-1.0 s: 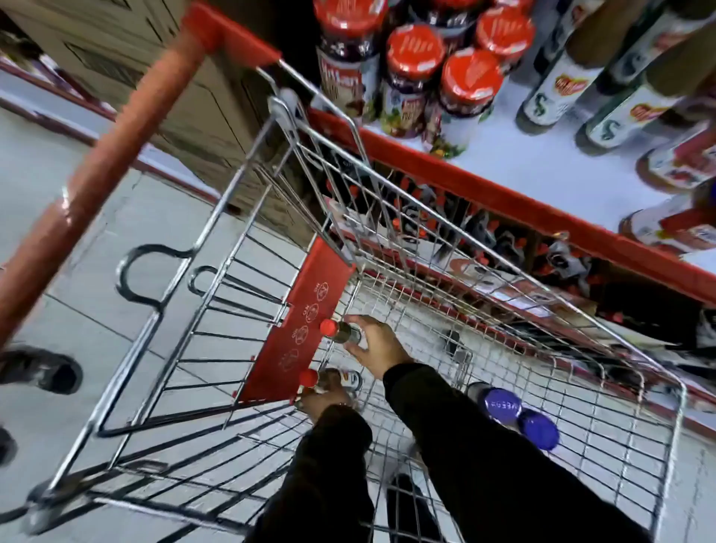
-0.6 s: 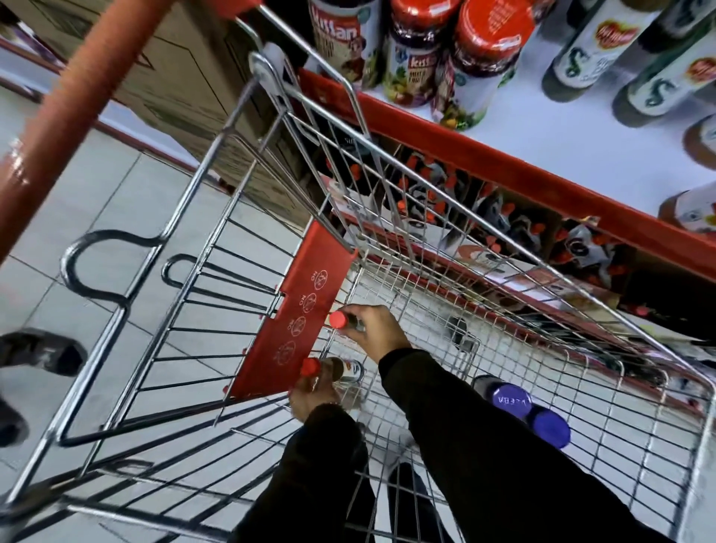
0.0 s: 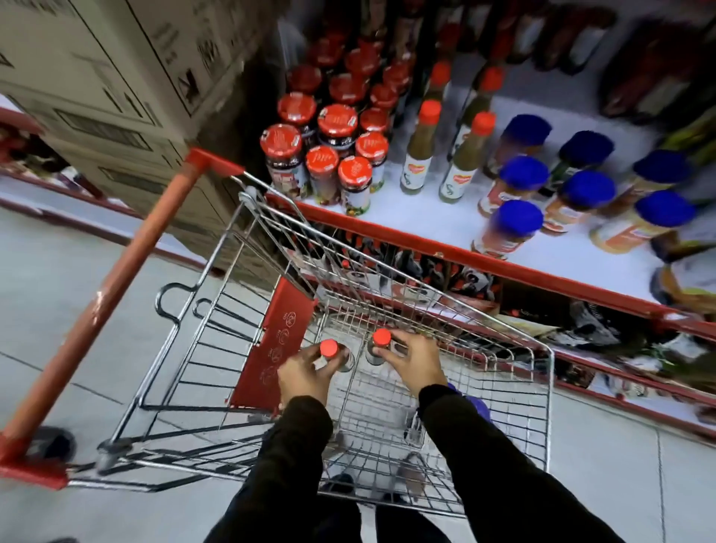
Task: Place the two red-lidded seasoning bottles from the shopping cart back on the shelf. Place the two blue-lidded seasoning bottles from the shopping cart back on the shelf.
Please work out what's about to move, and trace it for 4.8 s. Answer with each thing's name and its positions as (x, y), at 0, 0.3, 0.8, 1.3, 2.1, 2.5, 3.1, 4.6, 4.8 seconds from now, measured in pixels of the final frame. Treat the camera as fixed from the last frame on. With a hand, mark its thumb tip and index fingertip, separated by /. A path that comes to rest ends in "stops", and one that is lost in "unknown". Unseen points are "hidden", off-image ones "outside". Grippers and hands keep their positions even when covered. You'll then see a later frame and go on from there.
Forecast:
red-capped green sauce bottle: (335, 354) (357, 317) (397, 210) (404, 196) (398, 194) stops
red-capped green sauce bottle: (379, 346) (407, 321) (455, 225) (454, 210) stops
blue-lidded dark jar: (439, 394) (439, 394) (439, 394) (439, 394) (439, 394) (439, 394) (438, 400) (592, 238) (586, 245)
blue-lidded orange jar: (477, 409) (477, 409) (477, 409) (477, 409) (477, 409) (477, 409) (471, 409) (661, 261) (644, 263)
left hand: (348, 350)/(329, 348) (377, 309)/(350, 308) (426, 187)/(401, 181) (430, 173)/(408, 166) (433, 320)/(424, 289) (443, 395)/(436, 366) (441, 413)/(435, 385) (608, 261)/(587, 224) (602, 264)/(585, 232)
right hand: (371, 352)/(383, 334) (402, 320)/(417, 305) (462, 220)/(474, 210) (459, 195)/(470, 187) (462, 335)/(469, 313) (467, 429)/(483, 395) (468, 418)/(476, 397) (655, 273)/(688, 251) (641, 274)/(669, 251)

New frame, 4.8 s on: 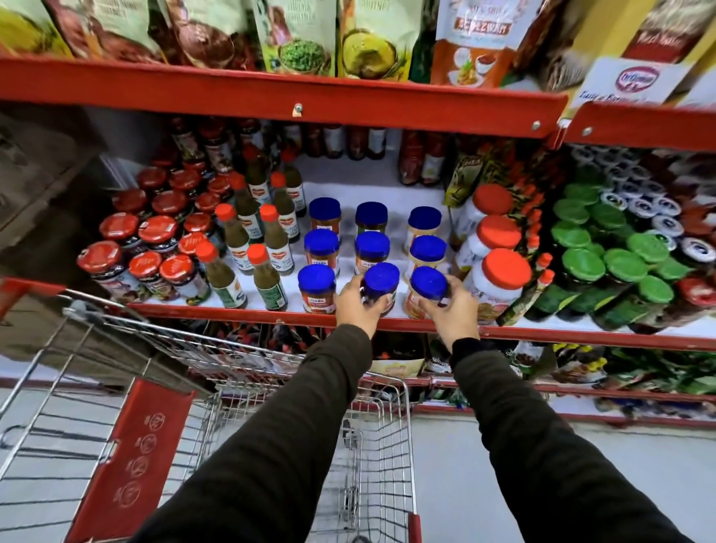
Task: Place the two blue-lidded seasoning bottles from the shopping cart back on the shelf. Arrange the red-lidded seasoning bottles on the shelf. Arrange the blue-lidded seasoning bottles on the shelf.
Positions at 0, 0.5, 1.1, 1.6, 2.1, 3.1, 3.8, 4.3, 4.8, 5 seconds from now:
left hand: (388, 300)/(373, 277) (376, 311)/(358, 281) (221, 272)/(192, 244) (219, 269)/(206, 265) (216, 272)/(211, 255) (220, 300)/(195, 280) (351, 288)/(358, 286) unknown
right hand: (418, 301)/(435, 279) (407, 305)/(433, 271) (260, 280)/(285, 248) (242, 268)/(260, 260) (242, 276)/(254, 246) (269, 295)/(285, 270) (393, 273)/(404, 265) unknown

